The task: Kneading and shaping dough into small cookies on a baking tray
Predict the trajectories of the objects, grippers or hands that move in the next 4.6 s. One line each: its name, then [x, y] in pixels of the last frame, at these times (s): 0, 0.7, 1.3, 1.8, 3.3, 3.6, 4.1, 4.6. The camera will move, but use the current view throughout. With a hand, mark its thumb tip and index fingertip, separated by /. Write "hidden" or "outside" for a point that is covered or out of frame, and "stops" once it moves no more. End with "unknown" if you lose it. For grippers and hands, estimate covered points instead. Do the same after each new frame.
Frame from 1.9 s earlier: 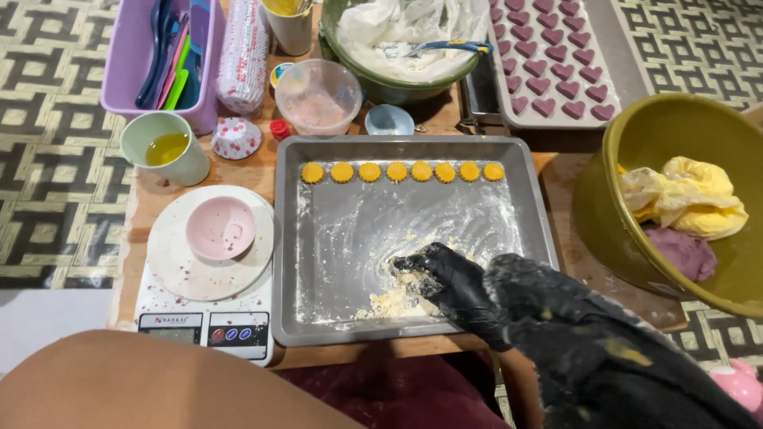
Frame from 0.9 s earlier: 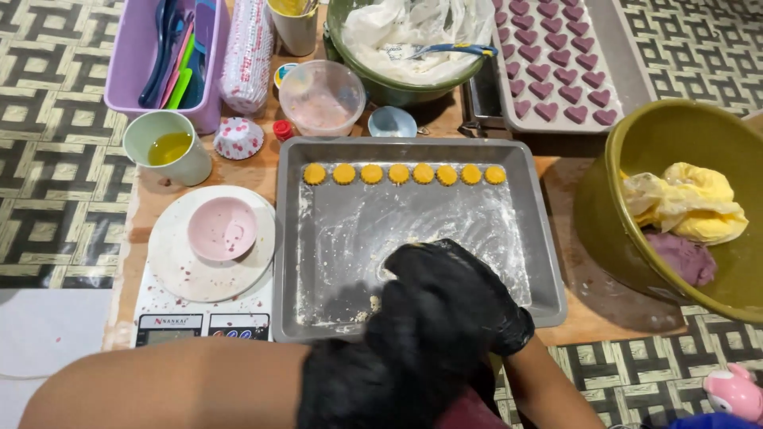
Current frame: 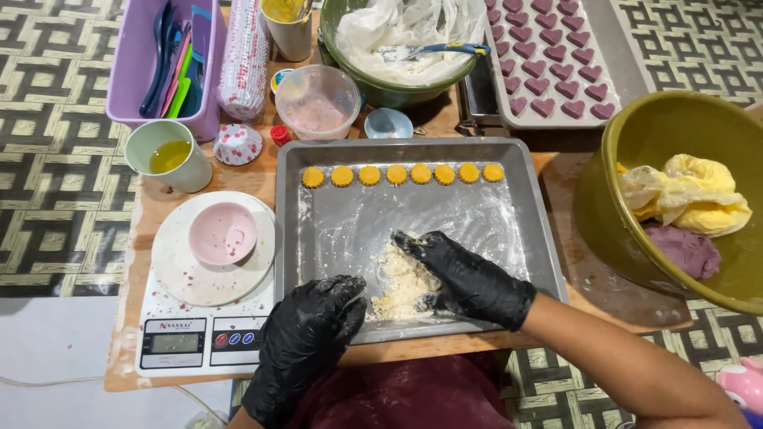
crumbly pale yellow dough: [403, 284] [393, 305] [418, 286] [407, 296] [419, 296] [403, 300] [411, 291] [404, 294]
right hand: [424, 276]/[398, 236] [386, 296]/[365, 294] [431, 303]/[411, 253] [429, 292]/[412, 273] [407, 260]/[387, 249] [400, 300]/[395, 304] [417, 299]/[401, 269] [429, 282]/[411, 268]

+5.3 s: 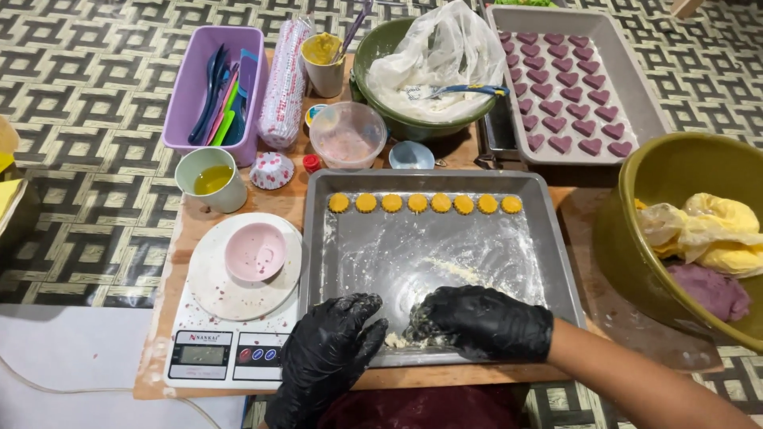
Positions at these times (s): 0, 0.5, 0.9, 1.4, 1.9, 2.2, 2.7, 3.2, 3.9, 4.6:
crumbly pale yellow dough: [417, 329] [415, 326] [434, 326] [414, 316] [420, 325] [426, 326] [433, 321] [412, 316] [397, 321] [427, 315]
left hand: [381, 321]/[377, 297] [382, 322]/[378, 298] [383, 322]/[379, 297] [381, 321]/[377, 298] [384, 321]/[379, 297] [383, 323]/[377, 297] [381, 322]/[377, 298] [378, 318]/[379, 298] [371, 313]/[372, 286] [369, 308]/[370, 286]
right hand: [457, 324]/[435, 315] [447, 322]/[422, 316] [453, 295]/[431, 293] [424, 328]/[405, 277] [447, 300]/[436, 291] [435, 309]/[442, 315] [480, 310]/[448, 284] [437, 322]/[415, 279] [419, 313]/[400, 304] [452, 330]/[425, 319]

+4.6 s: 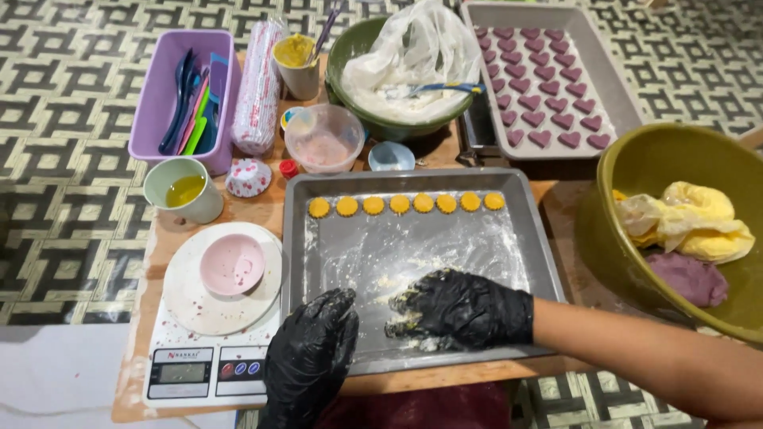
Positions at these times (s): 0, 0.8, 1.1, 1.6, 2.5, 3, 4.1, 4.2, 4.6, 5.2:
crumbly pale yellow dough: [411, 316] [396, 314] [401, 316] [390, 321] [403, 307] [404, 308] [414, 305] [416, 304] [409, 307] [408, 306]
left hand: [350, 314]/[350, 292] [354, 314]/[352, 292] [354, 314]/[353, 292] [357, 316]/[354, 292] [354, 319]/[352, 296] [353, 317]/[352, 294] [325, 328]/[327, 300] [280, 313]/[280, 281] [131, 221]/[105, 192] [188, 225]/[170, 182]
right hand: [437, 329]/[410, 319] [425, 322]/[401, 309] [427, 312]/[399, 300] [406, 298]/[407, 301] [452, 310]/[418, 289] [456, 303]/[447, 287] [455, 321]/[466, 290] [459, 318]/[469, 284] [450, 318]/[448, 277] [451, 319]/[458, 280]

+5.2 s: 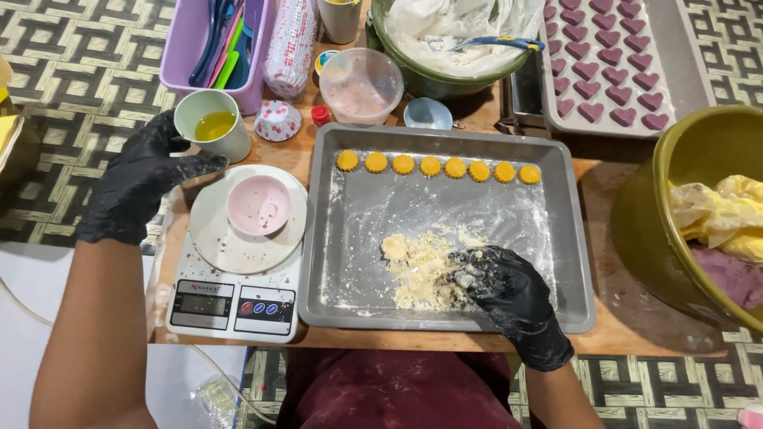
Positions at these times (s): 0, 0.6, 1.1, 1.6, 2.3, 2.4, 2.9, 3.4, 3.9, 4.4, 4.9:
pale green cup of oil: [211, 125] [211, 110] [373, 227] [429, 253] [446, 253] [448, 248] [450, 211] [460, 225] [394, 190] [188, 103] [217, 129]
crumbly pale yellow dough: [429, 272] [425, 271] [426, 272] [431, 295] [432, 299] [432, 299] [437, 285] [444, 290] [437, 270] stops
left hand: [221, 161]/[205, 115] [248, 139]/[197, 81] [379, 257]/[376, 177] [429, 283]/[429, 201] [439, 299]/[455, 202] [438, 284]/[449, 190] [463, 255]/[457, 174] [455, 264]/[457, 189] [413, 231]/[393, 149] [217, 122]/[170, 77] [250, 146]/[210, 102]
right hand: [472, 290]/[485, 252] [468, 296]/[478, 251] [468, 292]/[472, 255] [465, 307]/[473, 261] [466, 294]/[480, 260] [465, 293]/[478, 260] [475, 295]/[473, 269] [499, 278]/[482, 255] [511, 303]/[511, 265] [476, 297]/[470, 272] [477, 298]/[469, 274]

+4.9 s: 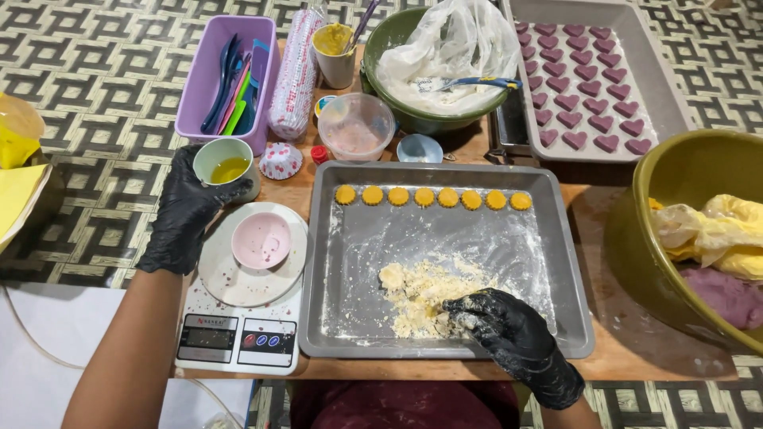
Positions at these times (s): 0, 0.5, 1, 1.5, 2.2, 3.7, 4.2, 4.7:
crumbly pale yellow dough: [432, 298] [432, 296] [416, 311] [423, 303] [430, 305] [422, 301] [402, 309] [423, 308]
left hand: [254, 184]/[219, 146] [223, 215]/[150, 160] [347, 311]/[351, 299] [354, 303]/[364, 288] stops
right hand: [475, 322]/[466, 298] [478, 325]/[469, 288] [409, 295]/[391, 279] [447, 307]/[422, 276] [468, 291]/[441, 273] [459, 291]/[433, 281] [400, 312]/[403, 316] [450, 300]/[436, 279]

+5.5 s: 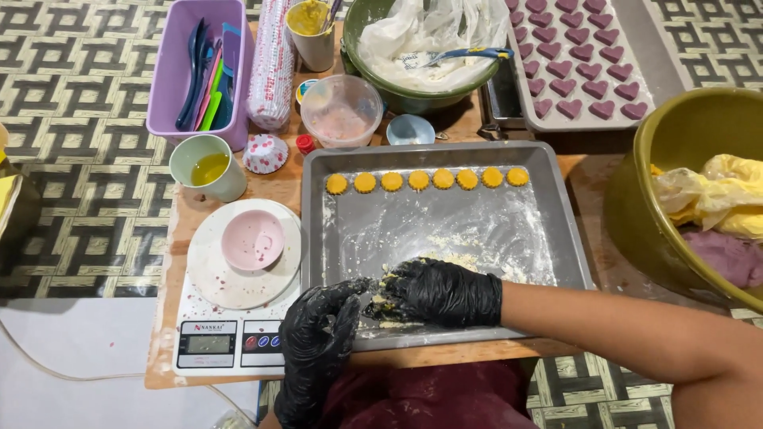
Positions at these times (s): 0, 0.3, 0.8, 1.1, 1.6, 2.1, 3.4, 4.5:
crumbly pale yellow dough: [396, 298] [405, 309] [417, 299] [419, 290] [408, 312] [422, 303] [432, 293] [440, 283]
right hand: [402, 308]/[386, 301] [409, 299]/[397, 303] [447, 302]/[420, 266] [439, 286]/[418, 255] [415, 296]/[398, 297] [440, 288]/[408, 285] [487, 292]/[455, 262] [493, 290]/[465, 256]

